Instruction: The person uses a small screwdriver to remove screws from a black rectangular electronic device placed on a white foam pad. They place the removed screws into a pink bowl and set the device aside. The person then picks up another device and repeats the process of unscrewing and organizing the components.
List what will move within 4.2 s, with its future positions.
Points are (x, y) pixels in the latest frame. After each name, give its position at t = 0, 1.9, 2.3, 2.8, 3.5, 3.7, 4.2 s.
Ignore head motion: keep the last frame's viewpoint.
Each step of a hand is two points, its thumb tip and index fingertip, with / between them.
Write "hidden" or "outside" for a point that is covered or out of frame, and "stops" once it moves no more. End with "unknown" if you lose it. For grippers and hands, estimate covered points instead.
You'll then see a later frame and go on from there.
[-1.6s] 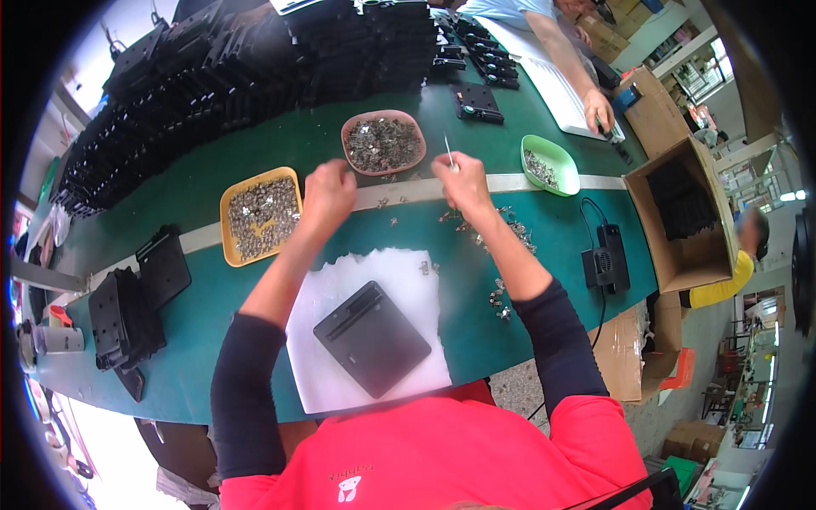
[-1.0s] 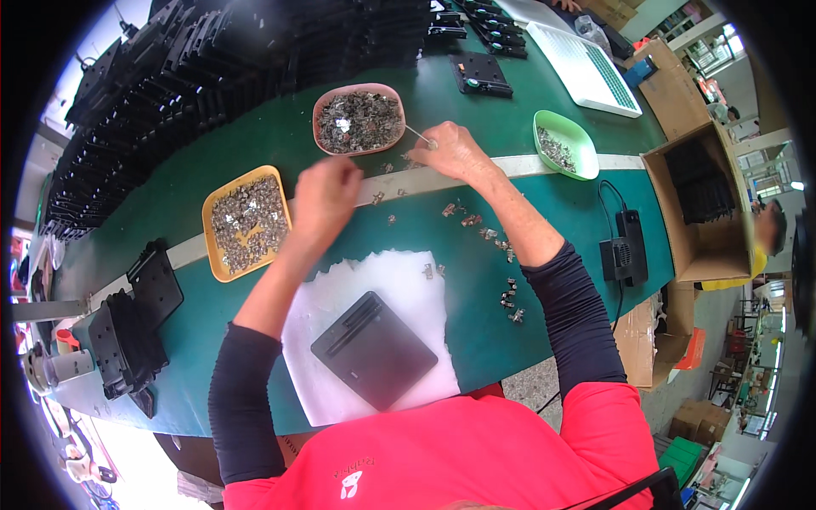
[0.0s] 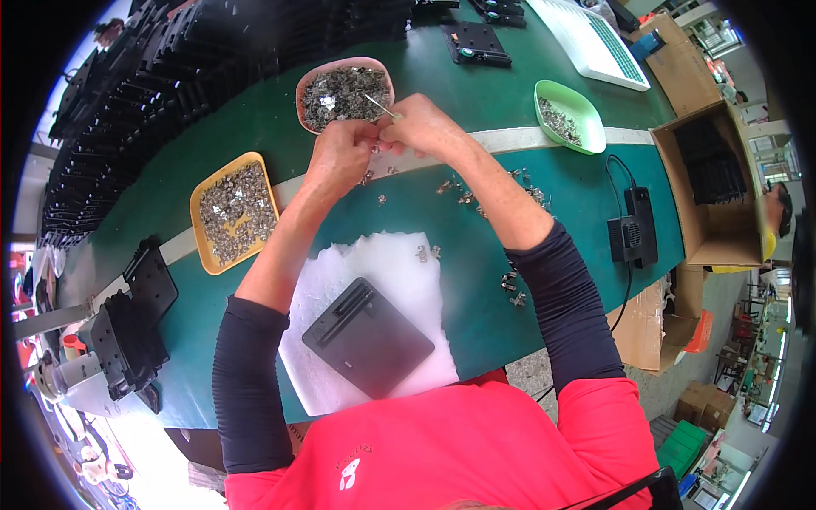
small yellow-handled screwdriver: (390, 113) (401, 155) (385, 186) (373, 177) (419, 211) (437, 193) (429, 242)
pink bowl of metal parts: (344, 96) (344, 96) (344, 96) (340, 90) (370, 144) (369, 140) (366, 139)
left hand: (363, 140)/(374, 136) (355, 187)/(352, 187) (357, 220)/(362, 205) (321, 113)/(316, 122) (336, 164)/(337, 160) (334, 160)/(335, 157) (372, 235)/(374, 223)
right hand: (382, 136)/(381, 138) (391, 168)/(388, 163) (391, 191)/(387, 186) (373, 181)/(376, 183) (396, 208)/(399, 205) (411, 203)/(415, 207) (402, 230)/(401, 232)

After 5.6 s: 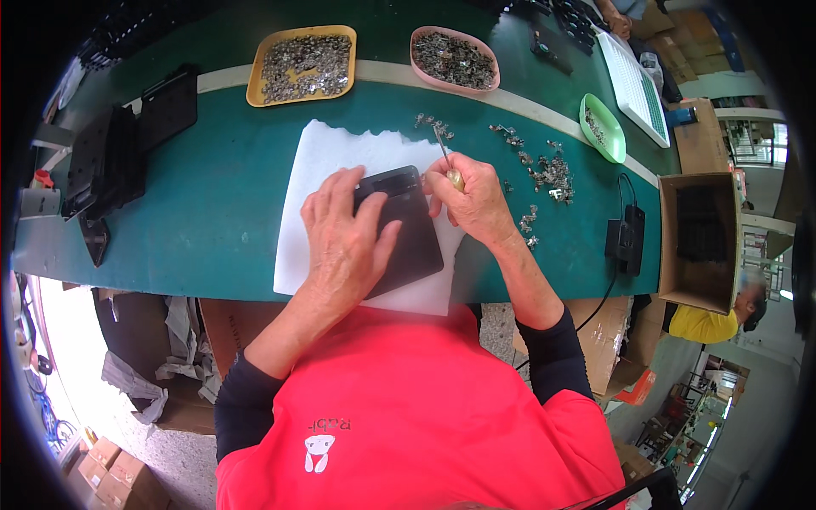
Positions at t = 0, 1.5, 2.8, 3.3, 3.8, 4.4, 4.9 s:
small yellow-handled screwdriver: (450, 167) (414, 164) (423, 201) (418, 195) (425, 191) (395, 206) (394, 201)
black rectangular device: (386, 233) (364, 229) stops
left hand: (390, 232)/(381, 198) (329, 86)/(326, 72) (342, 160)/(344, 164) (352, 174)/(350, 177) stops
right hand: (429, 174)/(430, 182) (405, 171)/(403, 166) (418, 201)/(416, 197) (410, 200)/(410, 195) (419, 196)/(408, 192) (407, 207)/(408, 201) (410, 191)/(410, 188)

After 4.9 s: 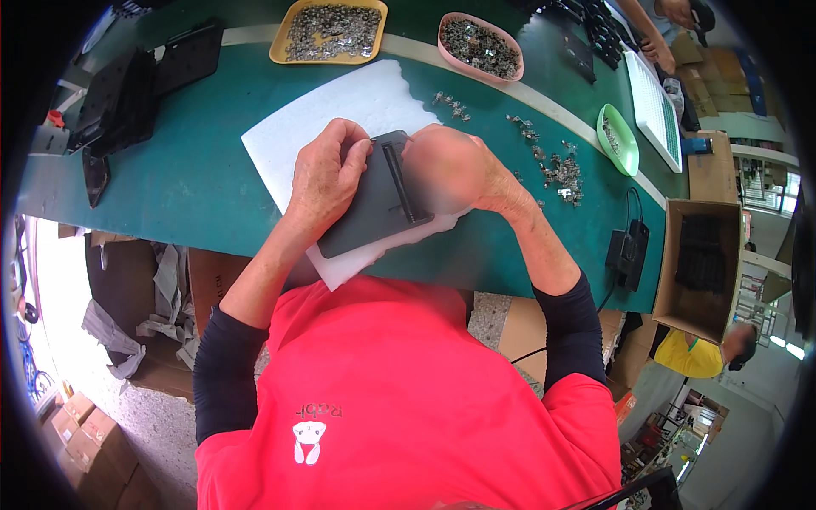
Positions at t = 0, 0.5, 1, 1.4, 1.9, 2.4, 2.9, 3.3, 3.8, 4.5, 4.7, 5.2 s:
small yellow-handled screwdriver: (401, 173) (401, 168) (399, 187) (405, 178) (411, 135) (385, 101) (423, 97) (397, 93) (416, 108) (428, 143) (425, 145) (430, 152)
small metal clip: hidden hidden hidden (366, 139) (366, 137) (362, 105) (337, 76) (357, 102) (381, 108) hidden hidden hidden
left hand: (363, 142)/(361, 142) (361, 140)/(359, 140) (364, 139)/(363, 144) (362, 136)/(361, 140) (359, 137)/(357, 138) (351, 103)/(353, 107) (334, 71)/(336, 78) (349, 98)/(353, 107) (374, 111)/(369, 107) (373, 145)/(374, 140) stops
right hand: (419, 166)/(420, 163) (418, 175)/(418, 168) (416, 186)/(420, 184) (409, 182)/(411, 177) (393, 145)/(393, 135) (372, 111)/(374, 115) (399, 101)/(401, 105) (375, 105)/(375, 111) (386, 109)/(385, 117) (415, 148)/(411, 143) (412, 151)/(408, 145) (418, 158)/(415, 154)

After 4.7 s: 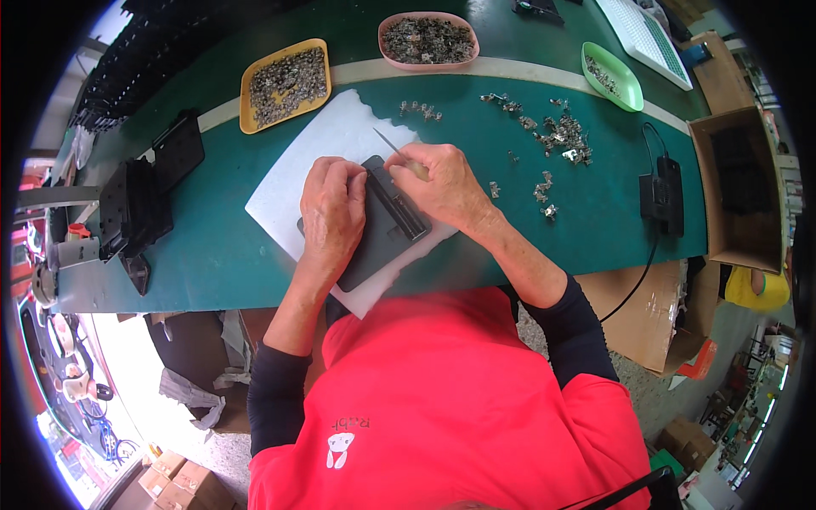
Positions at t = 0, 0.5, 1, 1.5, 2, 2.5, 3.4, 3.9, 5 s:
small yellow-handled screwdriver: (407, 159) (412, 165) (435, 195) (427, 210) (429, 210) (424, 213) (397, 192) (395, 190) (415, 183)
left hand: (358, 174)/(354, 170) (359, 174)/(356, 171) (381, 205)/(367, 171) (398, 210)/(374, 178) (399, 212)/(395, 184) (402, 214)/(399, 185) (386, 212)/(359, 168) (385, 211)/(363, 168) (388, 200)/(363, 163)
right hand: (395, 170)/(392, 165) (402, 175)/(400, 172) (446, 209)/(429, 189) (447, 233)/(427, 200) (441, 231)/(426, 200) (435, 239)/(424, 203) (419, 218)/(400, 182) (413, 215)/(393, 178) (437, 199)/(414, 179)

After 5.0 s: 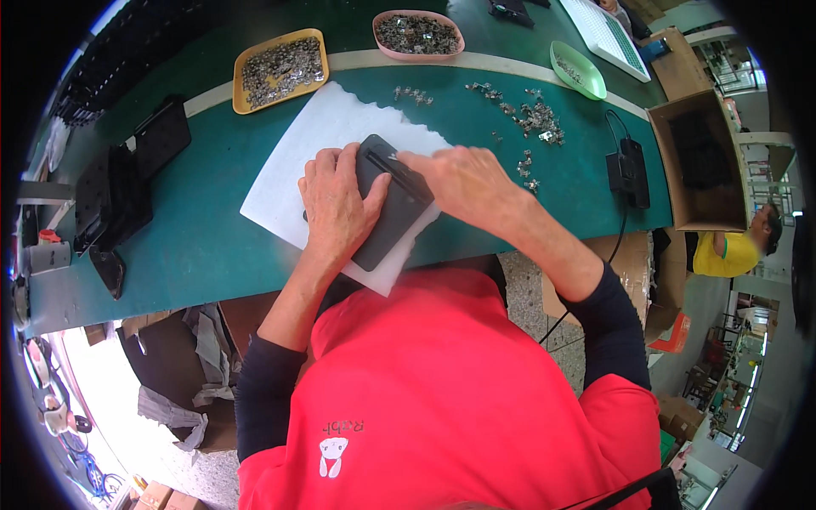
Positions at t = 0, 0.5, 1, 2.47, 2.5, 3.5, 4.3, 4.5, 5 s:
small yellow-handled screwdriver: (409, 161) (420, 184) (432, 161) (417, 191) (418, 191) (413, 193) (418, 178) (414, 154) (435, 146)
black rectangular device: (367, 203) (368, 206) (368, 200) (352, 190) stops
left hand: (382, 179)/(356, 144) (383, 178)/(356, 142) (359, 160)/(355, 144) (400, 216)/(397, 195) (399, 213)/(396, 193) (392, 202)/(392, 195) (391, 210)/(385, 169) (382, 200)/(378, 167) (383, 201)/(384, 169)
right hand: (431, 175)/(407, 157) (444, 200)/(414, 170) (434, 169)/(422, 161) (428, 197)/(433, 198) (427, 197)/(430, 196) (432, 201)/(429, 200) (430, 185)/(429, 182) (420, 160)/(419, 154) (420, 156)/(418, 145)

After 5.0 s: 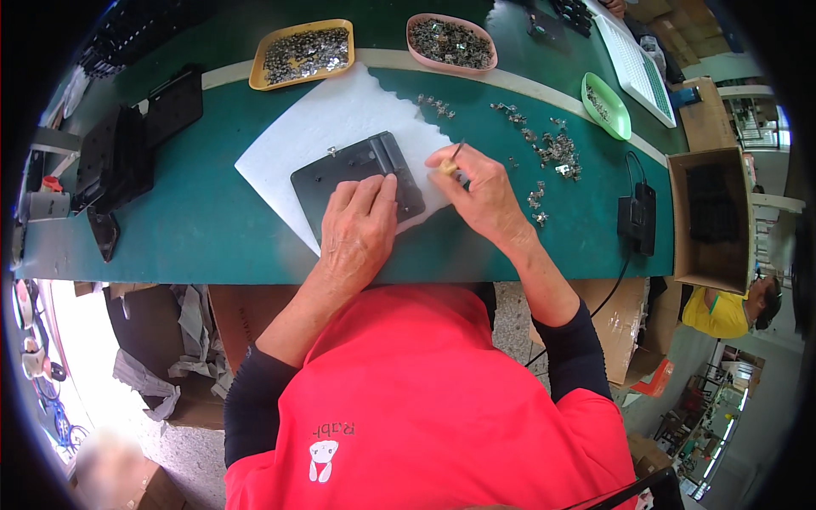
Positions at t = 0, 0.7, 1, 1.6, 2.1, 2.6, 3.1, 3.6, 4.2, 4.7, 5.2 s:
small yellow-handled screwdriver: (450, 162) (408, 169) (410, 117) (422, 152) (395, 82) (366, 116) (433, 116) (394, 128) (419, 122) (406, 148) (421, 128)
black rectangular device: (358, 191) (358, 193) (360, 192) (358, 194) (361, 192) (361, 198) (357, 193) (357, 190) (367, 211) (356, 204) (358, 199)
left hand: (387, 209)/(394, 178) (388, 210)/(393, 185) (388, 206)/(395, 176) (388, 206)/(397, 174) (393, 205)/(402, 166) (393, 206)/(399, 178) (382, 193)/(379, 153) (361, 158)/(367, 134) (379, 150)/(373, 143) (372, 135)/(370, 113) (327, 153)/(313, 114)
right hand: (433, 171)/(433, 158) (392, 176)/(404, 162) (388, 142)/(404, 139) (398, 160)/(405, 152) (373, 95)/(388, 110) (360, 127)/(373, 120) (421, 127)/(416, 127) (398, 141)/(395, 134) (408, 131)/(408, 127) (387, 178)/(397, 172) (396, 158)/(407, 147)

